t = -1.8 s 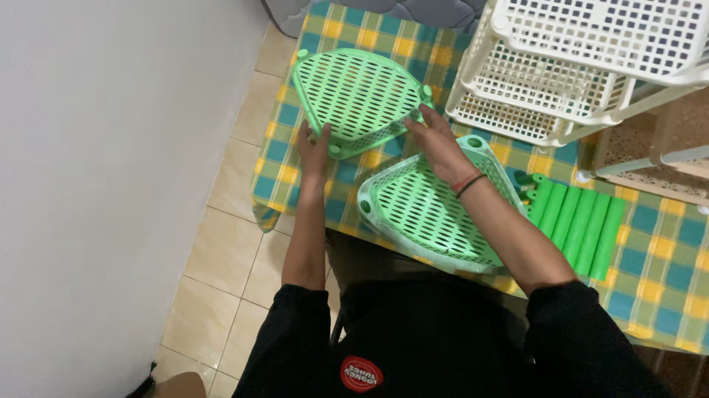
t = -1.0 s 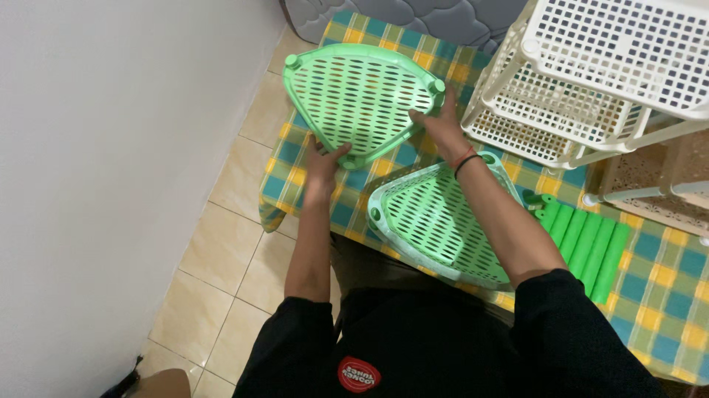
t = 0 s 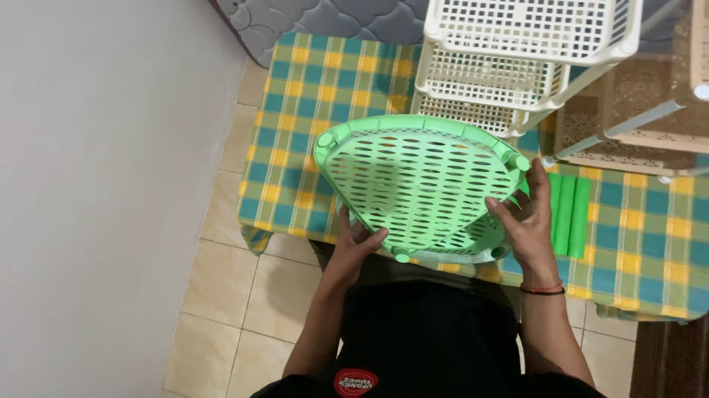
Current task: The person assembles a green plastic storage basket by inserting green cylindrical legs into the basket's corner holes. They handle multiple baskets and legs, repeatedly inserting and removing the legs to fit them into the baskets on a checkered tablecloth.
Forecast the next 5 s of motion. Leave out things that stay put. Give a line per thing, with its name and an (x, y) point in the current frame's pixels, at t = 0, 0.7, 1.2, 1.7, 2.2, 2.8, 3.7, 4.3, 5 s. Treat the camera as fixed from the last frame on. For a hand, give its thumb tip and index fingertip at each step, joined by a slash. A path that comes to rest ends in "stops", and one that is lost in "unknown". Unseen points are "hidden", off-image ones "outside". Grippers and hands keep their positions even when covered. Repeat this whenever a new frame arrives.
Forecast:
green triangular plastic basket with feet: (419, 186) (465, 195) (461, 192) (446, 197) (442, 202) (441, 212) (422, 204) (393, 214) (451, 210)
left hand: (379, 232)/(350, 202) (393, 200)/(373, 176) (378, 199)/(366, 174) (392, 209)/(349, 166) (376, 188)/(349, 143) (363, 277)/(343, 190) (348, 247)/(314, 194) (310, 202)/(303, 170) (424, 262)/(402, 228)
right hand: (490, 201)/(538, 160) (549, 213)/(597, 175) (590, 207)/(596, 176) (571, 211)/(577, 183) (517, 217)/(509, 181) (519, 211)/(502, 175) (516, 195)/(476, 174) (460, 251)/(467, 222) (451, 257)/(465, 243)

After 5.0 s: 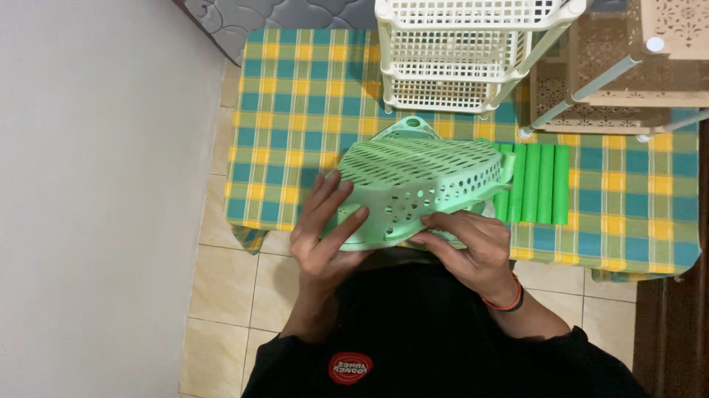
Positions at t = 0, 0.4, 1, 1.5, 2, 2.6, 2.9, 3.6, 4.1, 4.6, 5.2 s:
green triangular plastic basket with feet: (412, 188) (425, 180) (416, 178) (427, 182) (415, 194) (384, 173) (381, 156) (422, 176) (411, 183) (412, 185) (413, 190)
left hand: (390, 242)/(362, 210) (385, 232)/(341, 185) (316, 231)/(278, 175) (388, 224)/(353, 176) (380, 218)/(377, 200) (299, 190)/(297, 169) (292, 186)/(306, 158) (334, 207)/(319, 181) (328, 194)/(322, 183) (327, 200)/(322, 183) (332, 210)/(322, 191)
right hand: (417, 235)/(429, 220) (436, 223)/(452, 187) (498, 196)/(532, 144) (500, 197)/(518, 172) (468, 200)/(507, 161) (468, 189)/(500, 150) (464, 202)/(485, 166) (513, 196)/(511, 183) (485, 192)/(486, 182) (491, 196)/(489, 181) (495, 217)/(485, 200)

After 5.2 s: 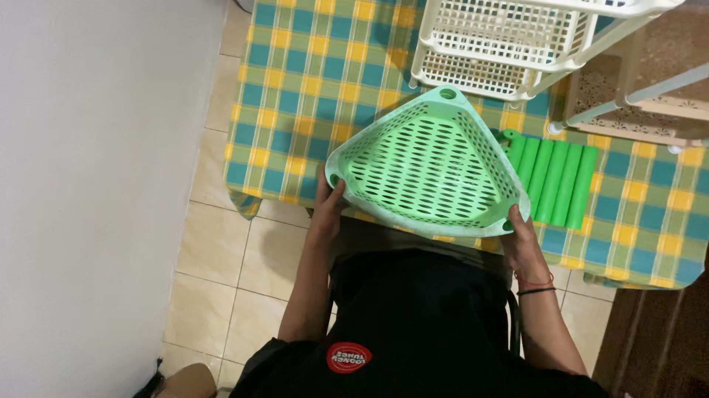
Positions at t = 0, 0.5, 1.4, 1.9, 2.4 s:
green triangular plastic basket with feet: (429, 168) (377, 159) (292, 134) stops
green triangular plastic basket: (429, 174) (375, 165) (291, 139) stops
left hand: (344, 182)/(334, 159) (287, 175)/(279, 153) (201, 145)/(211, 131) (229, 195)/(226, 181) (433, 208)/(431, 199)
right hand: (515, 207)/(504, 187) (458, 197)/(452, 178) (362, 168)/(363, 148) (392, 179)/(399, 147) (498, 186)/(506, 169)

